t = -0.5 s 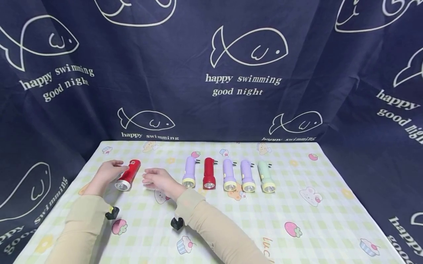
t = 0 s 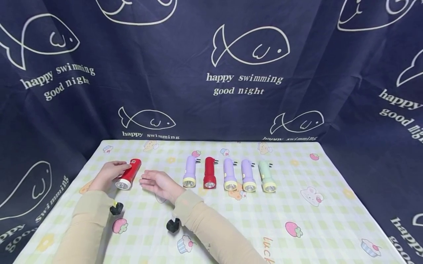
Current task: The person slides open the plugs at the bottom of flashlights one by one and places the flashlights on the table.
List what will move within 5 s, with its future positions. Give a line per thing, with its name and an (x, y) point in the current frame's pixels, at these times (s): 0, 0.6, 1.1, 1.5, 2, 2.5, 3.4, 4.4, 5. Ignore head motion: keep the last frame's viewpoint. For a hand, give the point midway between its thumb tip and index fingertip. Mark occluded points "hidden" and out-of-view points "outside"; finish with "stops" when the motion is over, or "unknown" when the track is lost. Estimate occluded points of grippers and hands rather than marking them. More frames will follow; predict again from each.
red flashlight with white rim: (130, 174) (130, 174) (132, 174) (137, 173) (146, 170) (151, 169) (156, 165) (162, 161) (165, 161)
left hand: (130, 166) (134, 166) (136, 168) (141, 167) (149, 164) (153, 162) (159, 158) (163, 154) (168, 154)

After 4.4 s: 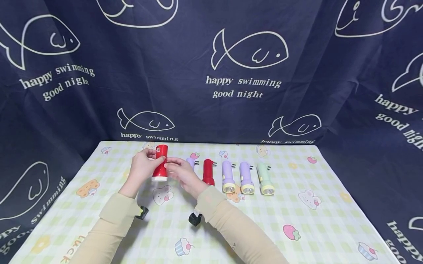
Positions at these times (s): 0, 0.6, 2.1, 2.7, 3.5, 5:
red flashlight with white rim: (161, 163) (164, 163) (173, 161) (172, 162) (175, 168) (181, 169)
left hand: (162, 155) (167, 156) (176, 154) (176, 154) (178, 157) (184, 158)
right hand: (168, 163) (169, 165) (177, 165) (177, 165) (184, 160) (186, 163)

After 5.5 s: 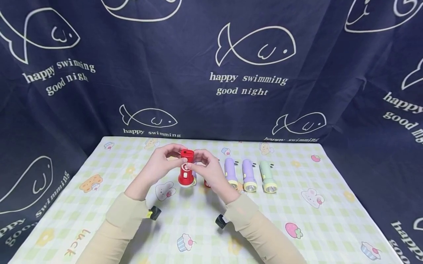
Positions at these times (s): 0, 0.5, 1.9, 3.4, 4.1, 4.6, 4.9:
red flashlight with white rim: (186, 167) (190, 168) (196, 169) stops
left hand: (190, 155) (195, 159) (196, 159) (198, 159) (199, 163) (198, 162) (195, 156)
right hand: (193, 160) (197, 161) (199, 165) (200, 164) (198, 166) (198, 166) (200, 163)

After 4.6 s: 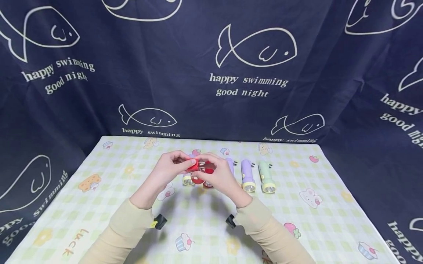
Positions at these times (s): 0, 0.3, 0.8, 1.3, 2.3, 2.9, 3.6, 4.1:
red flashlight with white rim: (196, 169) (195, 169) (198, 166) (199, 166) (194, 165) (183, 155) (175, 156) (168, 157)
left hand: (197, 162) (195, 156) (198, 157) (201, 160) (194, 155) (181, 147) (173, 148) (167, 149)
right hand: (197, 166) (200, 163) (205, 156) (207, 155) (203, 156) (194, 164) (184, 166) (175, 166)

